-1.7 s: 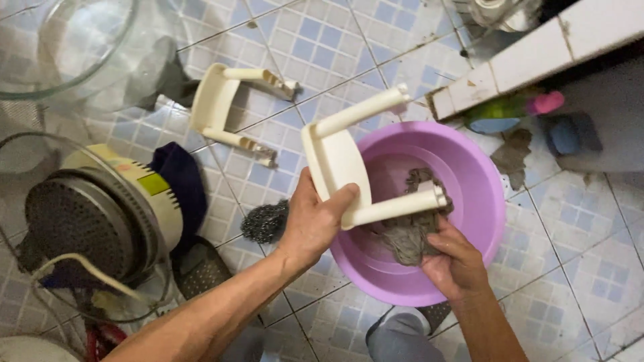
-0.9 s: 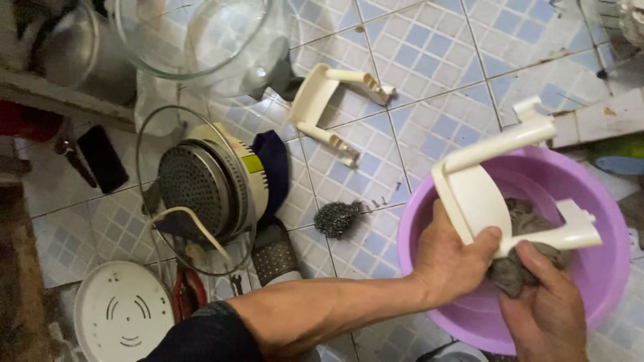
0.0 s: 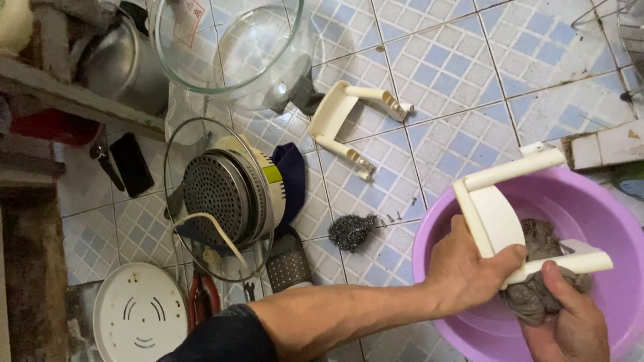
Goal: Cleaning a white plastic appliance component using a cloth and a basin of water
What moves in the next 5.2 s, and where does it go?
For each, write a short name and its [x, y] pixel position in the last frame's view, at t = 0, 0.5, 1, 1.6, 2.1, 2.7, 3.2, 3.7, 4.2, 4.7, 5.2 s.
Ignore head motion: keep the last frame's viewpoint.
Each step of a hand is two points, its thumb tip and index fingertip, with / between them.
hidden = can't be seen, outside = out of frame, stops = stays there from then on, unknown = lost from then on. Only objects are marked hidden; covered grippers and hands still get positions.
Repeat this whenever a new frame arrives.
white plastic appliance handle: [498, 223] [498, 224] [507, 222] [504, 223] [507, 230] [482, 172] [416, 108] [424, 115] [436, 144] [469, 146] [469, 146]
yellow-stained white plastic appliance handle: [336, 114] [336, 114] [336, 114] [336, 114] [336, 114] [336, 114] [336, 114] [336, 114] [336, 114] [336, 114] [352, 76]
grey cleaning cloth: [538, 294] [546, 298] [540, 306] [522, 306] [563, 308] [522, 296] [506, 278] [500, 284] [478, 271] [469, 264] [475, 286]
left hand: [520, 252]/[479, 230] [518, 250]/[475, 234] [520, 249]/[499, 238] [512, 246]/[486, 239] [513, 255]/[497, 232] [472, 194]/[452, 177] [413, 123]/[401, 120] [428, 127]/[407, 120] [414, 135]/[387, 128] [348, 136]/[333, 144] [365, 123]/[349, 125]
right hand: [545, 266]/[537, 238] [571, 272]/[559, 248] [547, 282]/[547, 253] [521, 277]/[523, 256] [590, 287]/[593, 258] [503, 278]/[517, 271] [487, 292]/[508, 269] [495, 300]/[508, 272] [479, 304]/[485, 265] [468, 292]/[470, 256] [470, 288]/[472, 274]

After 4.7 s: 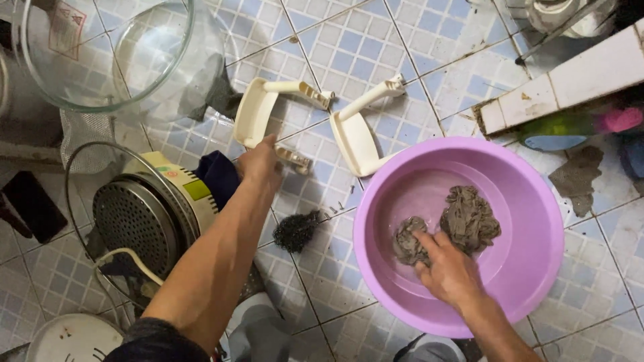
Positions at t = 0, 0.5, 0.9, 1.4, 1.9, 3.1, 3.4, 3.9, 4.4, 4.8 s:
yellow-stained white plastic appliance handle: [259, 115] [259, 74] [402, 139] [417, 152] [416, 152] [451, 189] [459, 194] [458, 212] [462, 208] [472, 204]
grey cleaning cloth: [412, 241] [418, 263] [482, 250] [485, 253] [478, 242] [520, 235] [524, 227] [493, 231] [462, 223] [485, 241]
left hand: [274, 136]/[262, 147] [281, 123]/[269, 126] [399, 196]/[357, 169] [409, 212]/[364, 171] [412, 213]/[366, 169] [416, 240]/[405, 180] [431, 251]/[411, 194] [447, 266]/[438, 196] [455, 282]/[454, 205] [463, 269]/[451, 186]
right hand: [415, 268]/[411, 233] [413, 267]/[414, 251] [482, 248]/[495, 215] [472, 242]/[480, 233] [470, 220]/[478, 238] [503, 223]/[508, 215] [498, 222]/[539, 212] [476, 234]/[483, 212] [456, 222]/[455, 198] [471, 250]/[471, 226]

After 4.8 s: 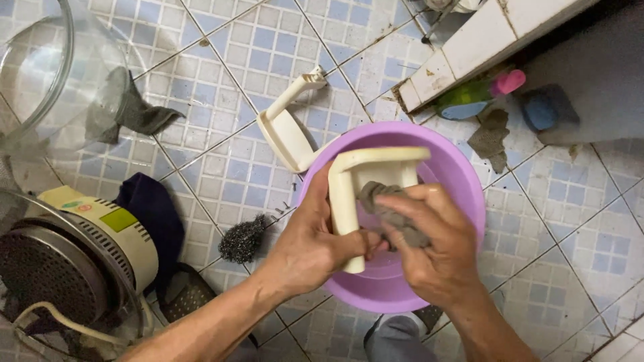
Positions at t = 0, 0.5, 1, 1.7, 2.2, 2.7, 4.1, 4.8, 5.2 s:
yellow-stained white plastic appliance handle: [376, 177] [375, 179] [371, 194] [370, 201] [373, 206] [375, 203] [377, 222] [383, 221] [380, 214]
grey cleaning cloth: [392, 209] [419, 204] [399, 195] [405, 205] [413, 206] [418, 203] [431, 214] [449, 209] [446, 218]
left hand: [374, 239]/[357, 164] [378, 246]/[361, 173] [379, 251]/[376, 178] [385, 250]/[375, 187] [384, 259]/[373, 197] [380, 257]/[378, 197] [372, 266]/[386, 204] [370, 256]/[377, 206] [374, 227]/[364, 200]
right hand: [384, 220]/[378, 198] [403, 199]/[411, 185] [389, 197]/[393, 179] [398, 190]/[402, 182] [406, 189]/[406, 185] [403, 204]/[410, 184] [424, 224]/[429, 214] [457, 197]/[450, 200] [460, 205]/[450, 200]

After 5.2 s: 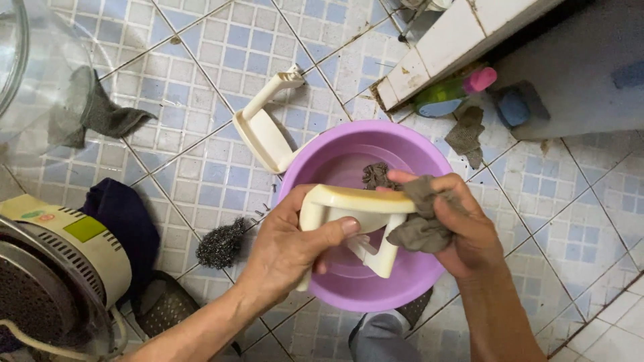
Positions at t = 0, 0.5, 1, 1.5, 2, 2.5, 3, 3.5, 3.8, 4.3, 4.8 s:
yellow-stained white plastic appliance handle: [358, 213] [366, 210] [366, 198] [314, 159] [303, 151] [299, 145] [300, 146] [305, 145] [330, 167] [329, 180] [333, 179]
grey cleaning cloth: [424, 215] [433, 217] [442, 201] [422, 215] [378, 219] [392, 230] [392, 225] [432, 186] [393, 172] [352, 185] [340, 182]
left hand: [352, 227]/[343, 199] [321, 182]/[322, 215] [313, 169]/[331, 183] [251, 145]/[286, 164] [243, 138]/[279, 166] [235, 135]/[278, 161] [236, 137]/[279, 166] [244, 144]/[279, 155] [282, 166]/[310, 170] [294, 179]/[319, 171] [297, 174]/[324, 170]
right hand: [437, 202]/[427, 196] [426, 216]/[433, 200] [445, 186]/[445, 161] [415, 194]/[416, 188] [374, 205]/[382, 188] [390, 208]/[381, 195] [388, 188]/[392, 213] [438, 190]/[441, 159] [390, 185]/[416, 159] [353, 185]/[352, 165] [349, 187]/[345, 169]

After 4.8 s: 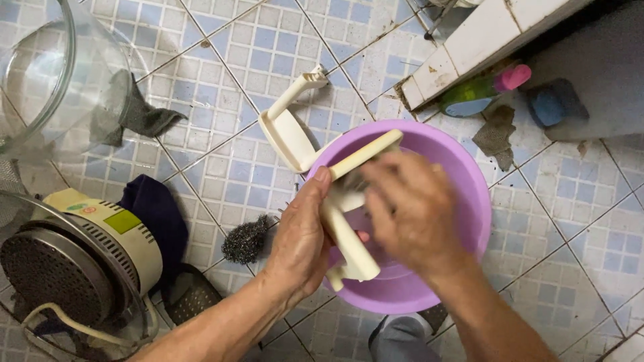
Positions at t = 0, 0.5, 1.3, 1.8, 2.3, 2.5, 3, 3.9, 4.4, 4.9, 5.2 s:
yellow-stained white plastic appliance handle: [355, 176] [351, 172] [362, 154] [364, 154] [364, 169] [358, 179] [340, 180] [361, 201] [352, 214] [348, 222] [354, 220]
grey cleaning cloth: [362, 179] [367, 173] [354, 188] [352, 229] [354, 247] [358, 250] [435, 170] [429, 158] [427, 193] [440, 206] [435, 183]
left hand: [321, 170]/[346, 167] [323, 166]/[348, 166] [328, 169]/[347, 150] [323, 164]/[337, 139] [366, 177]/[372, 178] [368, 176]/[365, 169] [350, 195]/[355, 154] [371, 238]/[377, 192] [355, 235]/[370, 200] [350, 243]/[372, 205] [353, 240]/[377, 200]
right hand: [372, 184]/[368, 166] [370, 178]/[362, 159] [360, 194]/[352, 167] [362, 247]/[353, 218] [362, 248]/[351, 248] [367, 251]/[358, 254] [434, 186]/[435, 165] [427, 165]/[425, 152] [423, 200]/[425, 183] [433, 211]/[427, 187] [426, 184]/[421, 166]

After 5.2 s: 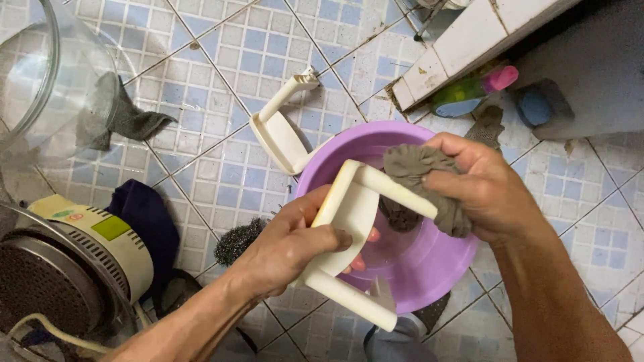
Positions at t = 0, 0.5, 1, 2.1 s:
yellow-stained white plastic appliance handle: [347, 221] [341, 209] [357, 214] [384, 243]
grey cleaning cloth: [427, 182] [408, 180] [398, 177] [434, 193]
left hand: [347, 242]/[370, 200] [350, 233]/[361, 189] [363, 240]/[372, 195] [371, 275]/[392, 212]
right hand: [418, 183]/[413, 166] [424, 188]/[418, 152] [408, 181]/[404, 162] [453, 198]/[445, 164]

